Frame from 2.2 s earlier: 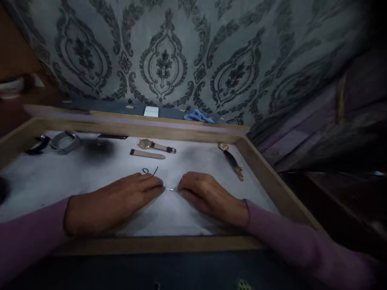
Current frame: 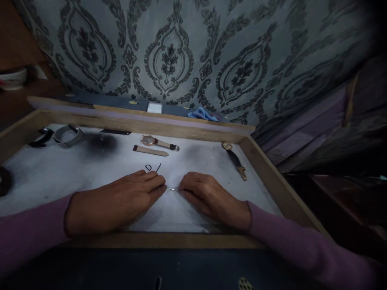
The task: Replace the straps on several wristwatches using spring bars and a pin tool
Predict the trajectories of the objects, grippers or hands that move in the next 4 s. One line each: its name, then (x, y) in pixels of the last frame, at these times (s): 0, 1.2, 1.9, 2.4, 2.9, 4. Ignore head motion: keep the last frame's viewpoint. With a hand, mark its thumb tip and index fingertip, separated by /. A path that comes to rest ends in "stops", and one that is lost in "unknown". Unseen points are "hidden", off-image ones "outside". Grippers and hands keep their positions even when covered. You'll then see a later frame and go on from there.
left hand: (150, 198)/(171, 201) (141, 198)/(169, 200) (141, 200)/(169, 200) (141, 200)/(171, 198) (143, 193)/(165, 199) (143, 194)/(165, 199)

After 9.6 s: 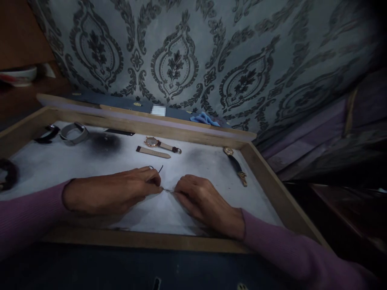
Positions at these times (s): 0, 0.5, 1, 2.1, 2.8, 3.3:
small silver metal pin tool: (170, 191) (167, 190) (161, 188) (169, 192) (170, 190) (161, 216)
left hand: (147, 191)/(163, 203) (147, 191)/(162, 200) (145, 184)/(156, 189) (147, 209)/(147, 216) (153, 200)/(149, 210) (148, 203)/(144, 214)
right hand: (176, 192)/(178, 201) (174, 190)/(178, 203) (170, 188)/(172, 198) (174, 194)/(177, 201) (176, 193)/(180, 200) (168, 215)/(177, 226)

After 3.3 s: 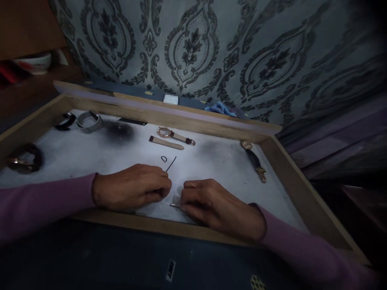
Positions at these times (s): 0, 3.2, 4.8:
left hand: (162, 193)/(159, 202) (145, 201)/(155, 211) (146, 201)/(155, 210)
right hand: (183, 206)/(191, 216) (184, 208)/(189, 215) (176, 199)/(184, 209)

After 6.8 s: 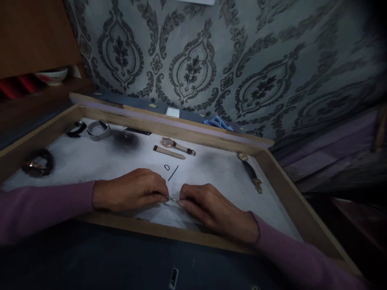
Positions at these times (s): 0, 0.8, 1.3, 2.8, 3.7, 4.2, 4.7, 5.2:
small silver metal pin tool: (174, 201) (188, 179) (197, 174) (198, 166) (193, 167) (194, 167) (196, 167) (205, 162)
left hand: (166, 198)/(168, 205) (187, 189)/(179, 199) (189, 189)/(190, 191) (187, 182)/(186, 188) (197, 169)/(194, 170) (194, 171)/(190, 176) (193, 165)/(190, 170) (195, 178)/(191, 183)
right hand: (179, 202)/(187, 211) (190, 178)/(188, 176) (194, 167)/(197, 175) (195, 164)/(197, 171) (190, 176)/(193, 182) (189, 177)/(194, 183) (191, 169)/(197, 177) (201, 159)/(204, 167)

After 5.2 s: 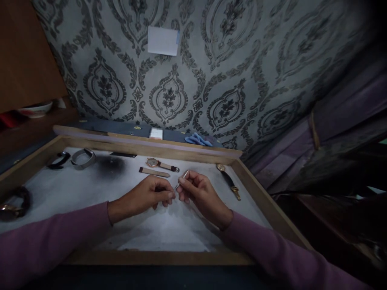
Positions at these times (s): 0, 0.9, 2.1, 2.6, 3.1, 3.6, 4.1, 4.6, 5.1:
small silver metal pin tool: (182, 180) (177, 187) (180, 179) (180, 179) (173, 176) (165, 182) (163, 185) stops
beige leather watch strap half: (154, 172) (154, 172) (156, 171) (160, 174) (164, 181) (163, 188) (161, 191) (162, 193) (162, 195)
left hand: (176, 196)/(174, 201) (148, 165)/(152, 167) (139, 169)/(141, 169) (147, 173)/(143, 172) (155, 182)/(151, 178) (158, 188)/(155, 184) (159, 191)/(156, 186) stops
right hand: (178, 178)/(183, 185) (177, 187)/(181, 195) (176, 178)/(180, 187) (177, 176)/(179, 185) (173, 178)/(171, 185) (168, 181)/(163, 187) (165, 188)/(161, 195) (164, 191)/(164, 203) (161, 193)/(161, 204)

